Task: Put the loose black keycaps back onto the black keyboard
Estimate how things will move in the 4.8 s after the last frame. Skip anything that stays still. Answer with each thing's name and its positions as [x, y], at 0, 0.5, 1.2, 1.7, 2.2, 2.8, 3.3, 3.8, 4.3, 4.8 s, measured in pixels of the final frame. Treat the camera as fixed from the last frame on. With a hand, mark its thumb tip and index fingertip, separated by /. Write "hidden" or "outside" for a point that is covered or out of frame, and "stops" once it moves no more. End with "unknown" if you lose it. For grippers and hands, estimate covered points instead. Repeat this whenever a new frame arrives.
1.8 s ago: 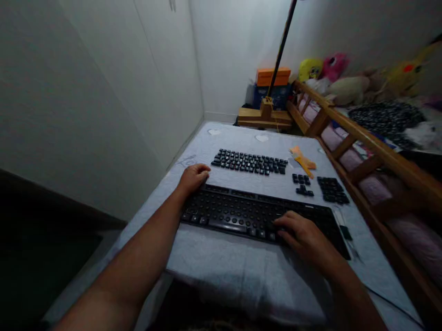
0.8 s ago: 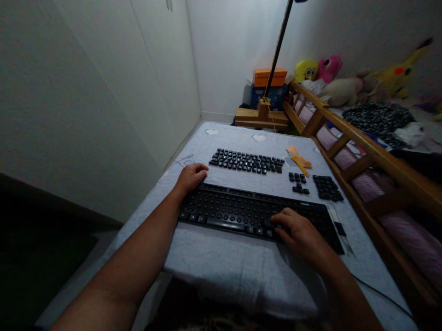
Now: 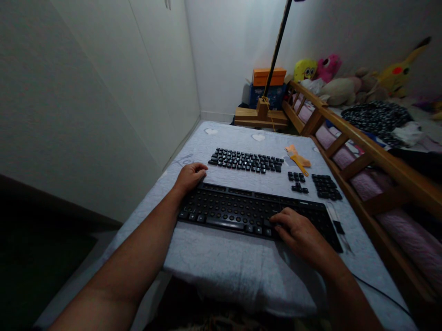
right hand: [278, 225]/[269, 224] [278, 225]/[269, 225] [275, 222]/[270, 226] [273, 222]/[269, 227] [276, 224]/[271, 228] [275, 224]/[264, 226] [280, 225]/[265, 224] [290, 230]/[275, 228] [287, 229]/[274, 229] [284, 234]/[265, 225]

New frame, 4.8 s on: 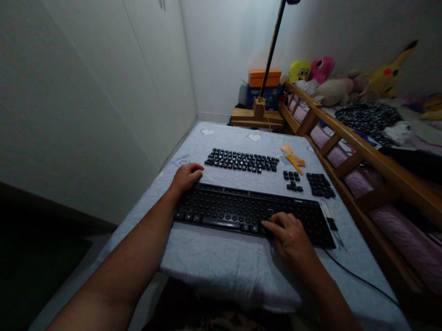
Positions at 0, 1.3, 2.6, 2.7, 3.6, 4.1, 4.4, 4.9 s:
right hand: [279, 232]/[261, 224] [277, 228]/[262, 224] [276, 227]/[264, 222] [276, 227]/[263, 222] [277, 228]/[262, 222] [279, 228]/[265, 223] [280, 228]/[264, 221] [286, 233]/[273, 226]

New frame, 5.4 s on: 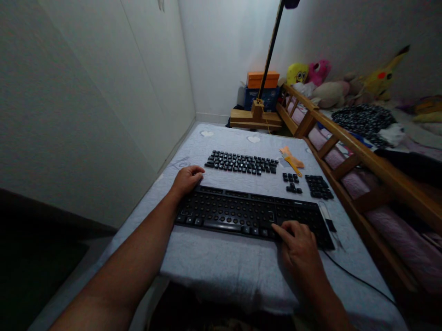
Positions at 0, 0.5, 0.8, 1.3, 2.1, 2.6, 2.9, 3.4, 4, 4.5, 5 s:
small black keycap: [259, 173] [259, 173] [259, 173] [259, 173] [259, 173] [259, 173] [259, 173] [259, 176] [259, 216] [257, 219] [257, 220]
right hand: [289, 239]/[272, 227] [278, 239]/[262, 227] [278, 242]/[260, 227] [292, 222]/[281, 215] [266, 176]/[261, 173] [262, 174]/[261, 172] [261, 175]/[261, 173] [261, 179]/[261, 177] [264, 220]/[261, 217] [262, 223]/[258, 222] [261, 224]/[258, 223]

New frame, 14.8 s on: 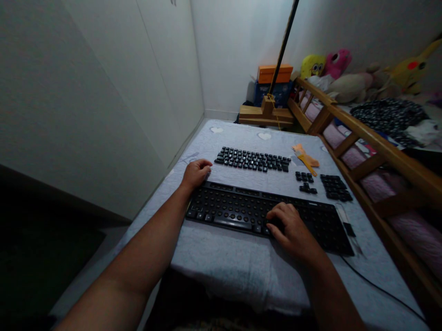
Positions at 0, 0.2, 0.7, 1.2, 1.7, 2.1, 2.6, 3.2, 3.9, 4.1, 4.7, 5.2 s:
right hand: [271, 223]/[268, 223] [271, 224]/[268, 224] [270, 220]/[268, 224] [269, 219]/[267, 224] [267, 219]/[267, 224] [269, 220]/[268, 224] [270, 219]/[265, 220] [269, 216]/[263, 218] [269, 211]/[265, 212] [269, 211]/[264, 211] [275, 196]/[271, 198] [269, 170]/[266, 168]

